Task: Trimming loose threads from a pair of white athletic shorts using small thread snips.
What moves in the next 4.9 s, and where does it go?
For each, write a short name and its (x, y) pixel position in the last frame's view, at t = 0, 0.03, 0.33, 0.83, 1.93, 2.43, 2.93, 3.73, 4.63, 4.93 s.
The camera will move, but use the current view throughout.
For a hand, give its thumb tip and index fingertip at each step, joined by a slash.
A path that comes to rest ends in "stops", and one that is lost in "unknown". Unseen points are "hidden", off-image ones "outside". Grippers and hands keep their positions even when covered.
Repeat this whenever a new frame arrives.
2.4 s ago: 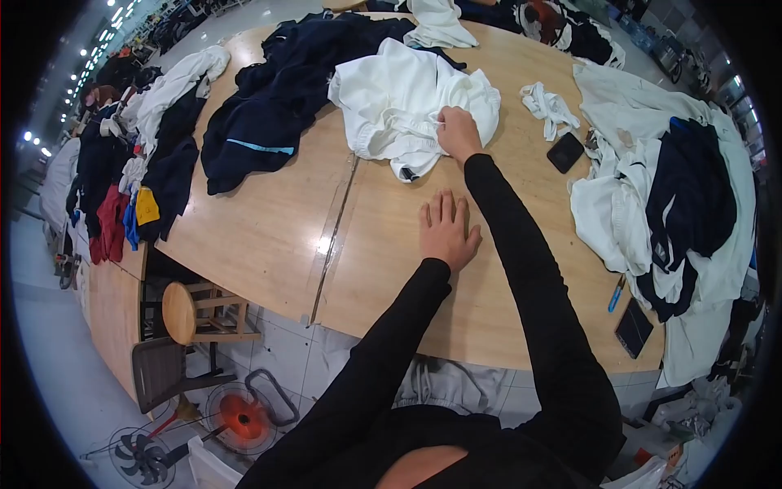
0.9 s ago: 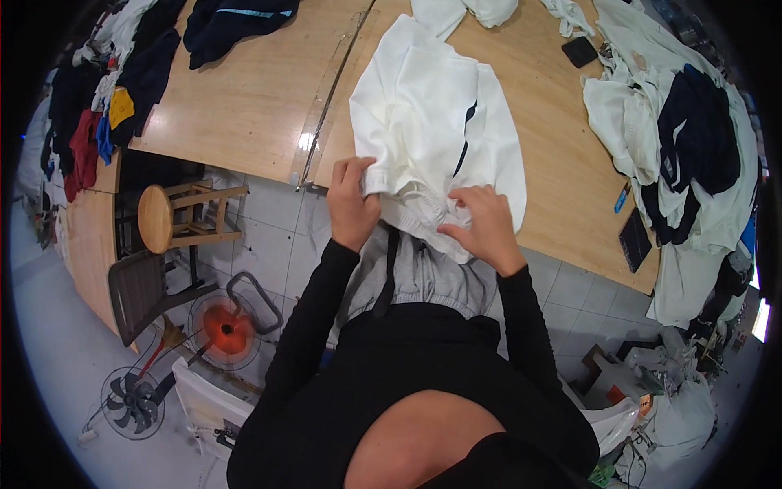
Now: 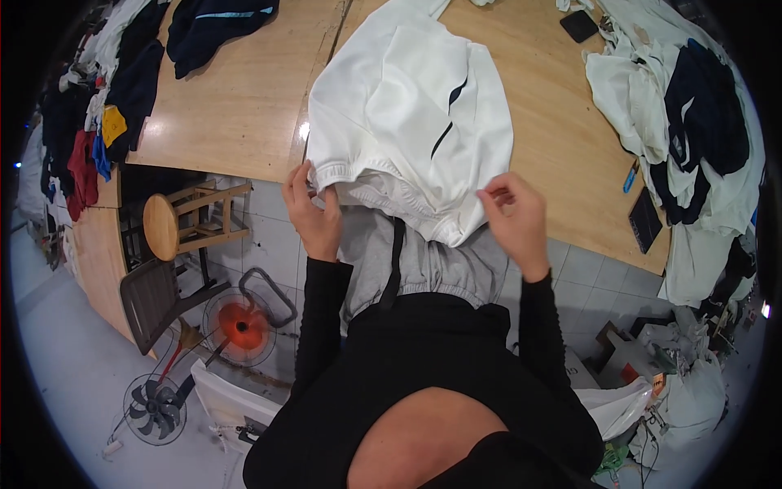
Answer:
white athletic shorts with navy stripes: (409, 120) (410, 123) (411, 115) (412, 119) (464, 98) (436, 100) (436, 100) (426, 103) (439, 103) (436, 105)
blue-handled thread snips: (631, 176) (631, 176) (631, 176) (631, 176) (631, 176) (631, 176) (631, 176) (631, 176) (606, 176) (587, 176)
left hand: (330, 188)/(316, 162) (330, 190)/(315, 164) (377, 189)/(386, 168) (341, 186)/(331, 173) outside (315, 172)/(297, 150) (405, 183)/(403, 179) (353, 173)/(347, 173) (329, 151)/(323, 153) (330, 155)/(325, 158)
right hand: (478, 195)/(490, 193) (464, 202)/(476, 195) (453, 229)/(445, 205) (470, 216)/(472, 209) (687, 110)/(695, 88) (502, 216)/(511, 204) (540, 166)/(541, 162) (598, 153)/(627, 160) (598, 177)/(612, 179) (591, 183)/(591, 178)

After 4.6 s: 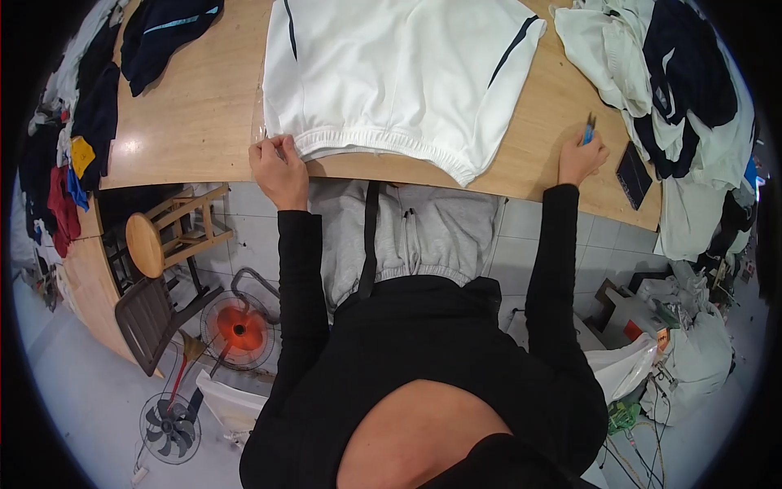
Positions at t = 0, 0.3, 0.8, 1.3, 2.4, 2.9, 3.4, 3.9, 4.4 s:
white athletic shorts with navy stripes: (397, 71) (393, 73) (370, 75) (372, 68) (398, 71) (395, 74) (397, 75) (392, 76) (389, 71)
blue-handled thread snips: (589, 130) (562, 130) (280, 154) (277, 153) (523, 147) (508, 149) (495, 160) (489, 155) (485, 165)
left hand: (289, 138)/(284, 142) (290, 143)/(285, 147) (291, 150)/(289, 150) (292, 151)/(289, 151) (446, 181)/(440, 173) (438, 176)/(428, 151) (426, 164)/(423, 170) (427, 172)/(426, 162) (423, 158)/(403, 127)
right hand: (580, 131)/(596, 132) (573, 138)/(573, 133) (333, 146)/(330, 129) (317, 151)/(313, 137) (484, 148)/(485, 156) (460, 145)/(469, 154) (463, 152)/(467, 162) (464, 154)/(469, 166) (473, 171)/(485, 165)

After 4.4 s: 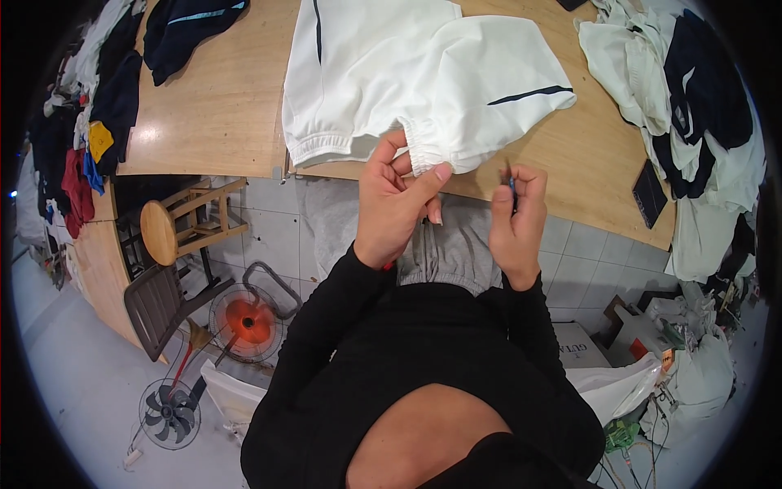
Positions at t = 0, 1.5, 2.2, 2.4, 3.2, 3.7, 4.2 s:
blue-handled thread snips: (510, 186) (483, 192) (487, 192) (512, 180) (471, 219) (483, 222) (483, 218)
left hand: (446, 168)/(427, 136) (443, 181)/(424, 143) (444, 181)/(423, 143) (441, 179)/(421, 142) (446, 188)/(422, 150) stops
right hand: (493, 183)/(505, 177) (463, 190)/(494, 192) (461, 189)/(492, 189) (476, 184)/(511, 170) (461, 184)/(471, 179) (464, 186)/(477, 182) (464, 181)/(472, 177)

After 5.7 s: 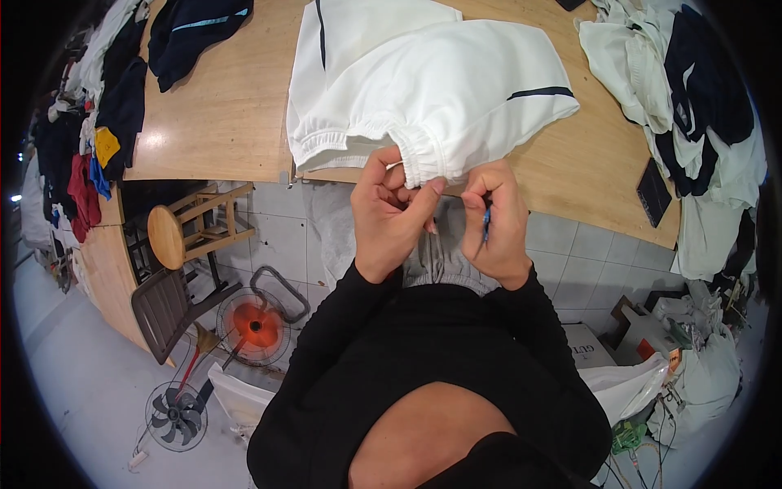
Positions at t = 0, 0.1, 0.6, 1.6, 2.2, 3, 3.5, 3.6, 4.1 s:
white athletic shorts with navy stripes: (419, 86) (420, 85) (420, 87) (414, 88) (404, 80) (410, 81) (414, 84) stops
blue-handled thread snips: (485, 222) (495, 218) (477, 192) (576, 172) (529, 171) (523, 169) (522, 172) (527, 177) (447, 146)
left hand: (439, 182)/(415, 150) (435, 179)/(410, 147) (438, 181)/(411, 146) (339, 135)/(320, 123) (310, 159)/(321, 166) (398, 138)/(400, 124) (420, 134)/(421, 123) (418, 134)/(419, 127) (410, 136)/(409, 133)
right hand: (461, 192)/(473, 186) (464, 197)/(477, 191) (453, 198)/(488, 180) (563, 157)/(555, 161) (518, 161)/(518, 164) (513, 159)/(517, 163) (514, 165)/(517, 165) (516, 163)/(519, 163) (445, 151)/(458, 141)

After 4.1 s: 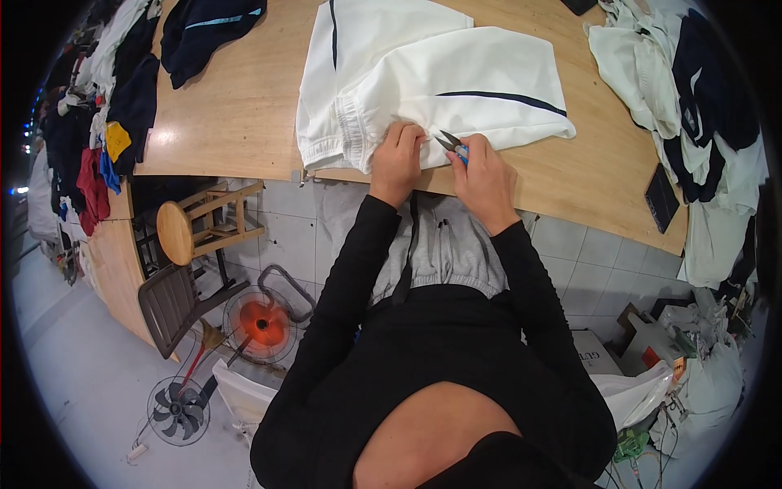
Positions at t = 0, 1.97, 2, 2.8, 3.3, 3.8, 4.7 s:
white athletic shorts with navy stripes: (425, 88) (419, 93) (419, 93) (425, 90) (438, 106) (439, 109) (456, 104)
blue-handled thread snips: (456, 148) (556, 166) (553, 166) (588, 179) (610, 148) (552, 160) (487, 194)
left hand: (420, 138)/(419, 135) (280, 177)/(268, 176) (307, 180)/(297, 174) (350, 136)/(330, 134) (462, 258)/(468, 232) (339, 146)/(331, 140) (440, 198)/(424, 156)
right hand: (454, 153)/(467, 144) (547, 163)/(554, 164) (545, 161)/(555, 161) (579, 170)/(581, 166) (590, 127)/(596, 124) (532, 144)/(537, 139) (456, 183)/(459, 171)

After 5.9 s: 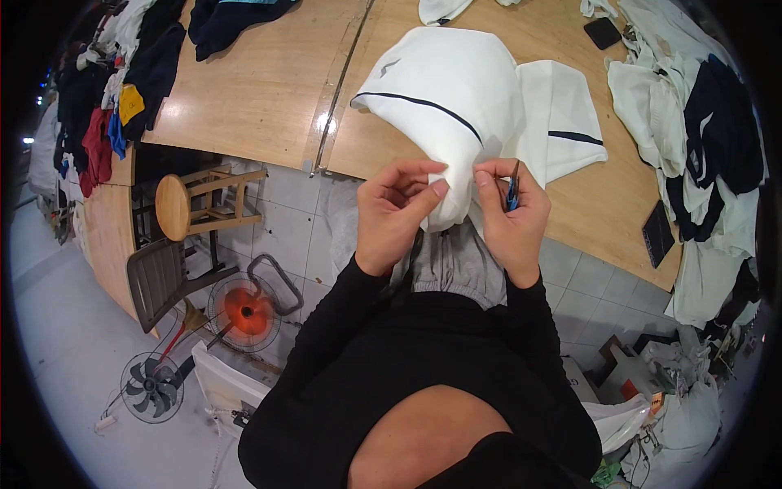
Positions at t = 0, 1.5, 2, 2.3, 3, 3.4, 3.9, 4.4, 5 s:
white athletic shorts with navy stripes: (470, 116) (476, 116) (476, 115) (474, 116) (479, 116) (473, 115) (465, 117) (488, 129) (483, 151)
blue-handled thread snips: (513, 188) (493, 216) (504, 195) (477, 199) (464, 189) (515, 173) (555, 172) (594, 199) (610, 207)
left hand: (446, 194)/(439, 165) (445, 192)/(444, 159) (439, 176)/(434, 172) (427, 176)/(422, 173) (435, 185)/(425, 182) (441, 161)/(415, 122) (371, 33)/(360, 17) (456, 55)/(434, 28) (401, 191)/(395, 187)
right hand: (479, 176)/(481, 174) (470, 199)/(471, 191) (477, 190)/(491, 179) (464, 201)/(487, 187) (456, 196)/(476, 183) (499, 166)/(516, 161) (538, 163)/(537, 166) (576, 181)/(570, 181) (596, 191)/(588, 185)

